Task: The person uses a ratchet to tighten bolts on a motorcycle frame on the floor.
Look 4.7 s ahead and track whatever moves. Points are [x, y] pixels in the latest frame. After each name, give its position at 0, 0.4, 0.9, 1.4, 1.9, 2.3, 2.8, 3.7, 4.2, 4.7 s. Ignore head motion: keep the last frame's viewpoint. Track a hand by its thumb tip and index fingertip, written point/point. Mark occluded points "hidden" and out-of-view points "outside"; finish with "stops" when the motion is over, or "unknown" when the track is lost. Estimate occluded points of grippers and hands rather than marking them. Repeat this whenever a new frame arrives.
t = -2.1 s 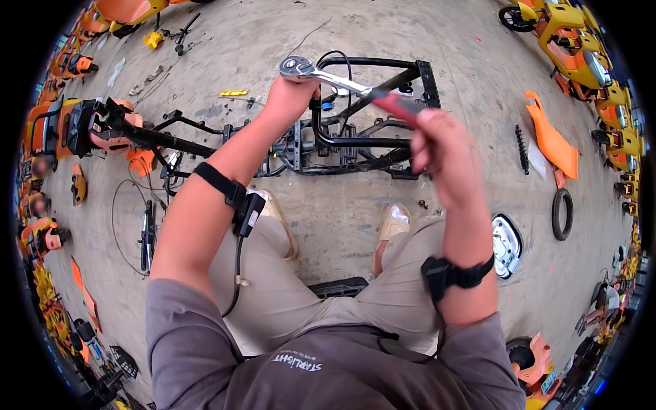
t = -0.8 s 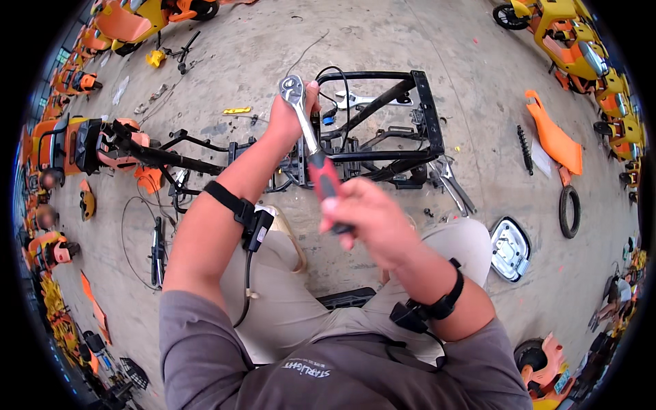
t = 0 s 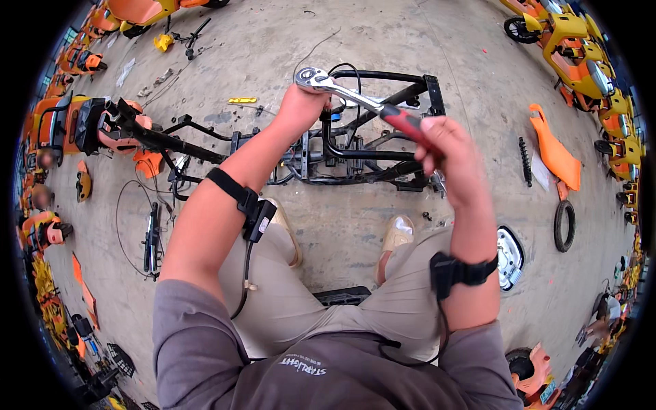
ratchet wrench with red and black handle: [373, 106] [312, 157] [359, 126] [378, 106] [332, 141] [345, 133] [378, 102] [334, 142] [374, 103] [371, 106]
right hand: [418, 125]/[414, 135] [300, 214]/[312, 196] [387, 165]/[389, 157] [426, 126]/[417, 130] [345, 185]/[342, 177] [363, 175]/[370, 169] [424, 119]/[419, 122] [349, 196]/[362, 176] [439, 118]/[431, 118] [420, 136]/[419, 132]

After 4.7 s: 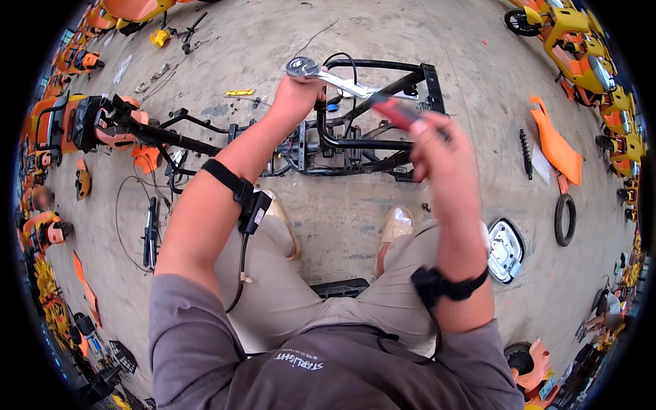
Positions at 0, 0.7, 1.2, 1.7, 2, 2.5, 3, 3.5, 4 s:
ratchet wrench with red and black handle: [367, 94] [361, 94] [312, 143] [328, 138] [336, 121] [302, 150] [354, 110] [372, 89] [313, 133]
left hand: [327, 71]/[324, 81] [322, 74]/[319, 85] [324, 75]/[316, 84] [330, 75]/[321, 86] [316, 76]/[310, 85] [332, 74]/[322, 80] stops
right hand: [417, 124]/[416, 120] [412, 121]/[410, 130] [320, 201]/[327, 194] [336, 197]/[343, 187] [357, 163]/[356, 168] [302, 209]/[305, 206] [392, 146]/[394, 146] [439, 102]/[428, 110] [320, 190]/[329, 180]

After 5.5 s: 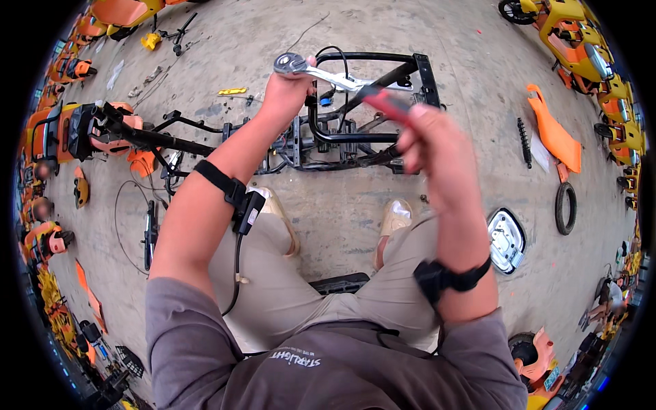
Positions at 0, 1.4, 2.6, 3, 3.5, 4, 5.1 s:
ratchet wrench with red and black handle: [357, 89] [364, 80] [316, 124] [341, 116] [364, 88] [352, 104] [339, 127]
left hand: [316, 60]/[315, 78] [320, 68]/[317, 79] [306, 68]/[302, 84] [322, 64]/[315, 75] [321, 65]/[316, 78] [319, 66]/[316, 81] [326, 66]/[318, 75]
right hand: [419, 108]/[406, 122] [433, 98]/[424, 107] [331, 181]/[339, 169] [352, 173]/[368, 151] [405, 115]/[414, 108] [383, 148]/[389, 130] [350, 179]/[362, 167]

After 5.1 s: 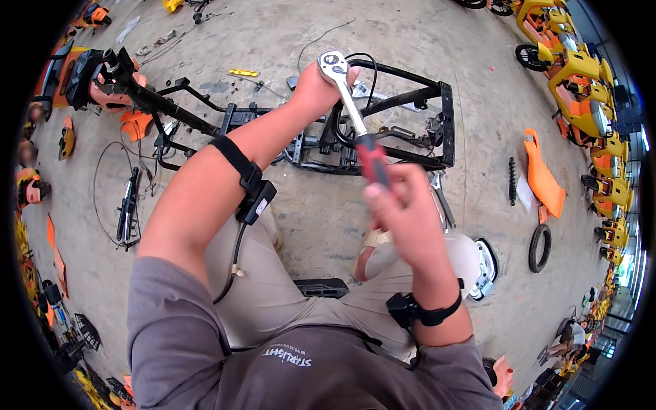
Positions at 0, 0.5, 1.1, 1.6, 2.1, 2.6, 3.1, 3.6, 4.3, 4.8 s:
ratchet wrench with red and black handle: [362, 134] [402, 111] [407, 105] [335, 138] [330, 143] [378, 113] [386, 100] [316, 146] [328, 133] [325, 146]
left hand: [358, 71]/[346, 77] [356, 77]/[349, 84] [353, 79]/[353, 81] [348, 67]/[341, 77] [358, 72]/[345, 79] [347, 70]/[341, 79] [346, 70]/[341, 77] [345, 67]/[335, 74] [338, 65]/[329, 71] [352, 70]/[343, 77]
right hand: [370, 187]/[380, 178] [441, 144]/[439, 139] [452, 138]/[445, 132] [338, 198]/[342, 177] [331, 209]/[333, 181] [421, 149]/[413, 140] [441, 131]/[433, 129] [312, 208]/[331, 174] [333, 193]/[353, 159] [324, 209]/[344, 182]

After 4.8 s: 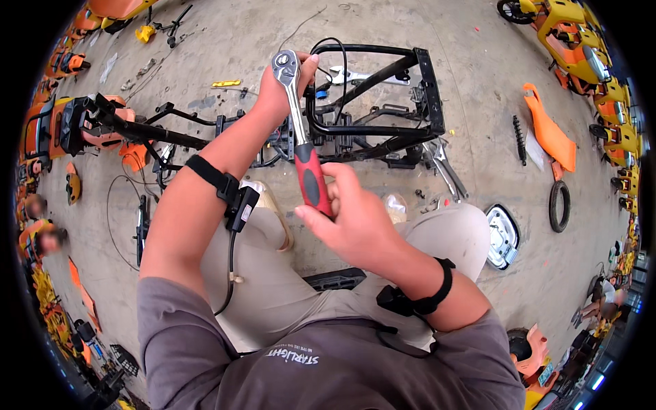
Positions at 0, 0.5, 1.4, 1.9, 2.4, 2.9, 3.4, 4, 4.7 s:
ratchet wrench with red and black handle: [302, 140] [340, 106] [335, 109] [355, 82] [363, 63] [360, 70] [320, 128] [308, 137] [318, 136]
left hand: [317, 59]/[312, 68] [315, 58]/[314, 65] [310, 73]/[305, 73] [295, 94]/[290, 83] [309, 75]/[307, 77] [303, 75]/[303, 78] [304, 80]/[305, 79] [313, 76]/[307, 76] [307, 73]/[306, 81]
right hand: [307, 205]/[326, 173] [368, 150]/[383, 139] [369, 156]/[387, 141] [407, 103]/[414, 103] [422, 60]/[425, 73] [407, 96]/[417, 92] [335, 189]/[342, 167] [304, 194]/[316, 170] [334, 180]/[343, 158]

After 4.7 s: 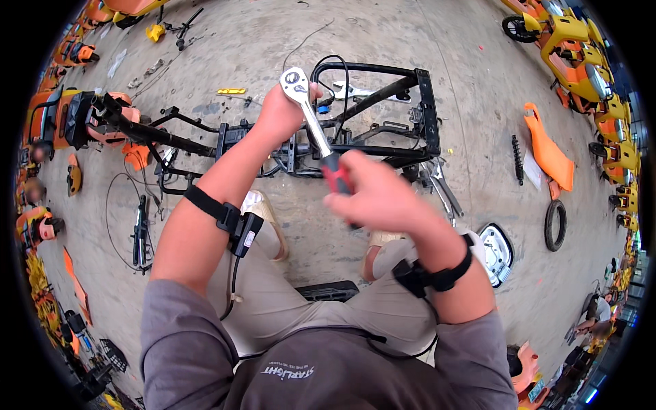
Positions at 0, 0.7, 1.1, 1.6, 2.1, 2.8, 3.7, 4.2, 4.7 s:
ratchet wrench with red and black handle: [325, 151] [358, 116] [324, 154] [357, 130] [379, 98] [367, 125] [331, 141] [322, 144] [368, 111]
right hand: [336, 195]/[347, 175] [374, 158]/[377, 142] [324, 206]/[335, 164] [367, 171]/[369, 135] [416, 130]/[415, 103] [385, 175]/[391, 148] [345, 196]/[354, 170] [333, 208]/[341, 180] [391, 154]/[400, 136]

